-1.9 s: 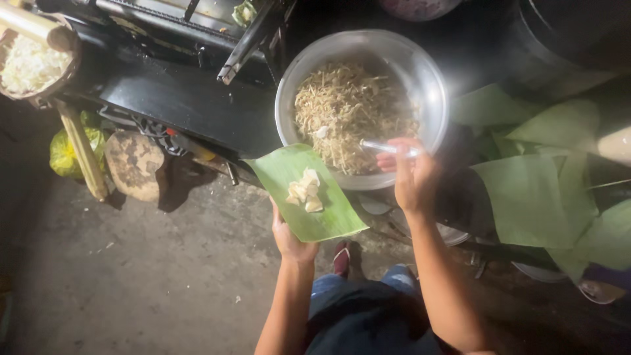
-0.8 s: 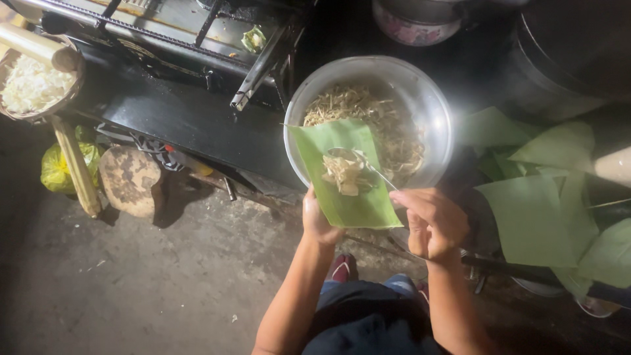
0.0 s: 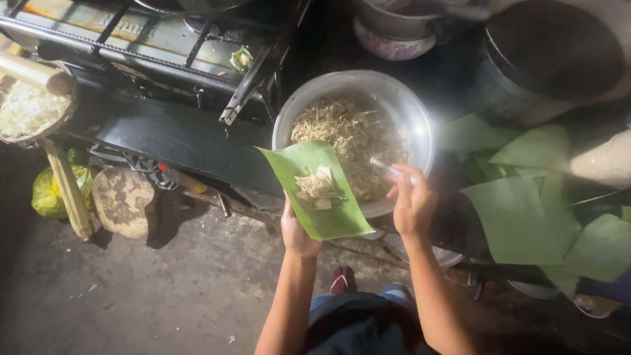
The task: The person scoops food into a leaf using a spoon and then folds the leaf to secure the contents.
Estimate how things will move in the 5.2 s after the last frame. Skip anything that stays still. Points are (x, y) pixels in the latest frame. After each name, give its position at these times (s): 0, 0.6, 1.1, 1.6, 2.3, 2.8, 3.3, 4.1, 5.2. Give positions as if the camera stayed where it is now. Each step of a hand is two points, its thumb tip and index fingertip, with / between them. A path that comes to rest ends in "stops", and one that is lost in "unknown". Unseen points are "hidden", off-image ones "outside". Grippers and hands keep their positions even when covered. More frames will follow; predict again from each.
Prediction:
metal spoon: (383, 166) (380, 165) (408, 167) (393, 176) stops
green banana leaf piece: (317, 191) (316, 191) (331, 195) (338, 196) (330, 184) (336, 188) (332, 189) (341, 197) (356, 217)
left hand: (287, 189)/(306, 171) (286, 189)/(306, 170) (307, 193)/(325, 178) (306, 189)/(331, 177) (331, 197)/(311, 165) (337, 196)/(323, 166) (320, 192)/(319, 165) (346, 201)/(327, 170) (361, 212)/(354, 187)
right hand: (403, 173)/(395, 166) (436, 182)/(423, 173) (448, 177)/(437, 169) (377, 198)/(383, 180) (344, 212)/(354, 179) (350, 207)/(347, 184) (353, 208)/(343, 191) (369, 187)/(370, 171) (371, 184)/(380, 156)

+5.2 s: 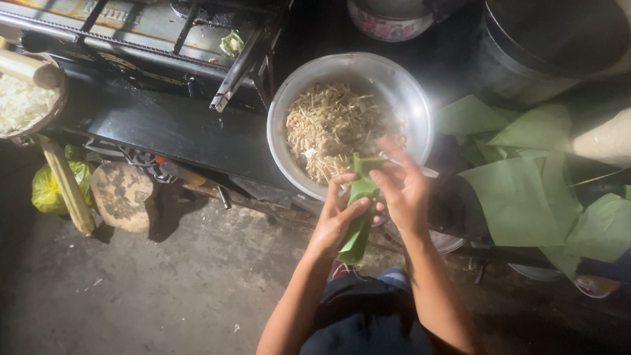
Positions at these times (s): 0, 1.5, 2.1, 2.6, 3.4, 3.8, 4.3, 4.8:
green banana leaf piece: (360, 207) (357, 166) (339, 173) (351, 173) (352, 174) (373, 188) (374, 194) (357, 205)
left hand: (365, 202)/(356, 177) (382, 220)/(341, 172) (342, 202)/(328, 171) (342, 205)/(333, 174) (344, 208)/(346, 192) (353, 212)/(359, 203) (359, 207)/(362, 199) (347, 202)/(346, 174)
right hand: (375, 173)/(384, 145) (375, 184)/(381, 171) (367, 201)/(373, 188) (364, 208)/(371, 183) (363, 212)/(363, 186) (372, 213)/(389, 167) (380, 194)/(387, 173) (366, 216)/(351, 201)

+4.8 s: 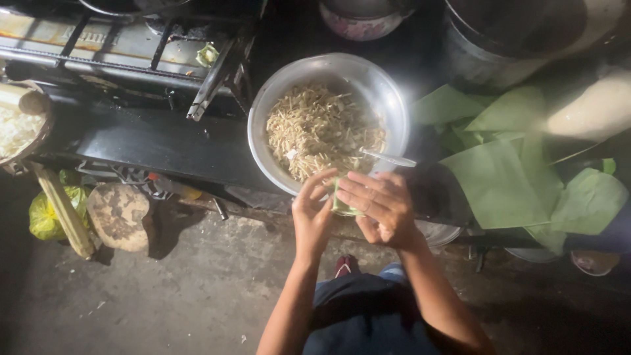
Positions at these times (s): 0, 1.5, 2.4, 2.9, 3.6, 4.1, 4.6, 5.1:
green banana leaf piece: (346, 197) (617, 213) outside outside outside outside outside outside
left hand: (337, 195)/(332, 168) (618, 230)/(629, 193) outside outside outside outside outside (585, 192)/(609, 169)
right hand: (355, 206)/(339, 193) (616, 232)/outside outside outside outside outside outside outside

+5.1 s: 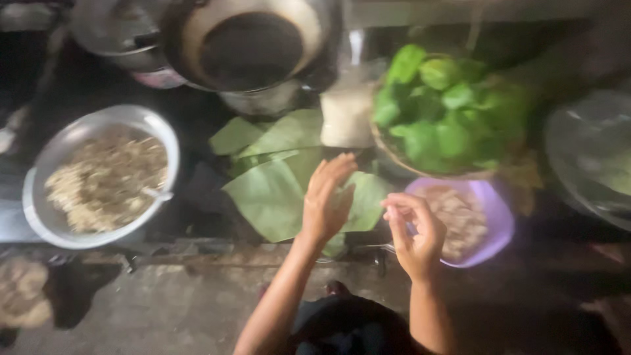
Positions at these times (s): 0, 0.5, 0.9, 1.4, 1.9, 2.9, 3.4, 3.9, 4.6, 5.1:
metal spoon: (153, 193) (153, 193) (153, 193) (153, 193) (153, 193) (203, 186) (193, 175) (183, 149) (174, 174) (188, 180)
green banana leaf piece: (268, 199) (268, 199) (247, 209) (176, 211) (69, 247) (56, 254) (32, 268) (92, 251) (84, 249) (83, 249)
left hand: (351, 187)/(352, 167) (263, 201)/(241, 182) (236, 193)/(229, 180) (170, 250)/(197, 202) (105, 249)/(126, 204) (58, 263)/(87, 232) (26, 277)/(48, 246) (94, 253)/(118, 227) (89, 258)/(113, 227) (87, 257)/(108, 229)
right hand: (392, 207)/(392, 197) (345, 221)/(340, 215) (313, 219)/(311, 215) (271, 226)/(265, 214) (187, 239)/(177, 220) (217, 181)/(222, 183) (202, 158)/(216, 159) (196, 140)/(200, 145) (185, 168)/(187, 172) (194, 179)/(203, 178)

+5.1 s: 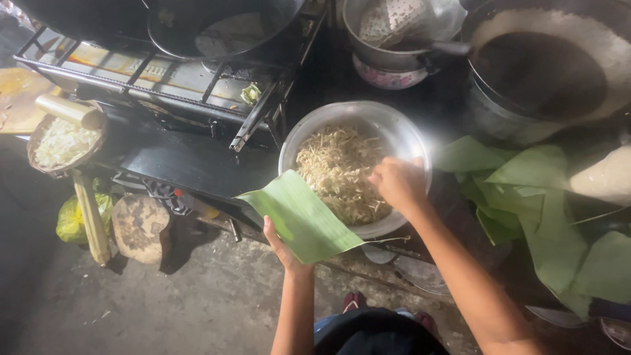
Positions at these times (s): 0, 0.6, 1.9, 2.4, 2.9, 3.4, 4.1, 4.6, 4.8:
metal spoon: (369, 177) (365, 179) (360, 179) (395, 171) (372, 180) (381, 168) (396, 168) (372, 175) (415, 187)
green banana leaf piece: (299, 218) (294, 216) (330, 198) (314, 202) (318, 202) (312, 201) (327, 197) (337, 203) (340, 203)
left hand: (266, 219)/(283, 198) (256, 222)/(276, 194) (286, 187)/(317, 164) (278, 192)/(302, 176) (283, 193)/(308, 176) (271, 199)/(298, 177) (283, 191)/(310, 169) (310, 191)/(325, 179) (316, 192)/(329, 181)
right hand: (369, 177)/(377, 179) (363, 175)/(370, 178) (369, 177)/(372, 180) (405, 160)/(406, 164) (373, 177)/(380, 178) (381, 165)/(389, 165) (410, 163)/(414, 163) (382, 174)/(371, 163) (375, 184)/(350, 181)

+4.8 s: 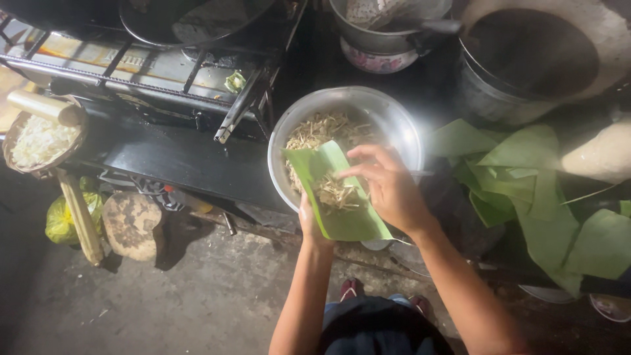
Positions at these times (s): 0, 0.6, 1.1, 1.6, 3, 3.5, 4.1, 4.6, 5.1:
green banana leaf piece: (335, 192) (337, 195) (343, 199) (325, 185) (322, 179) (319, 180) (333, 183) (354, 198) (358, 202)
left hand: (310, 182)/(324, 170) (314, 183)/(328, 169) (316, 177)/(347, 170) (318, 183)/(327, 170) (321, 186)/(325, 172) (327, 189)/(314, 167) (317, 184)/(326, 171) (355, 214)/(351, 169) (364, 207)/(364, 191)
right hand: (370, 172)/(344, 169) (352, 202)/(356, 176) (349, 184)/(352, 166) (353, 204)/(353, 193) (339, 198)/(347, 185) (344, 195)/(350, 187) (368, 190)/(360, 184) (380, 198)/(373, 193) (372, 199)/(377, 191)

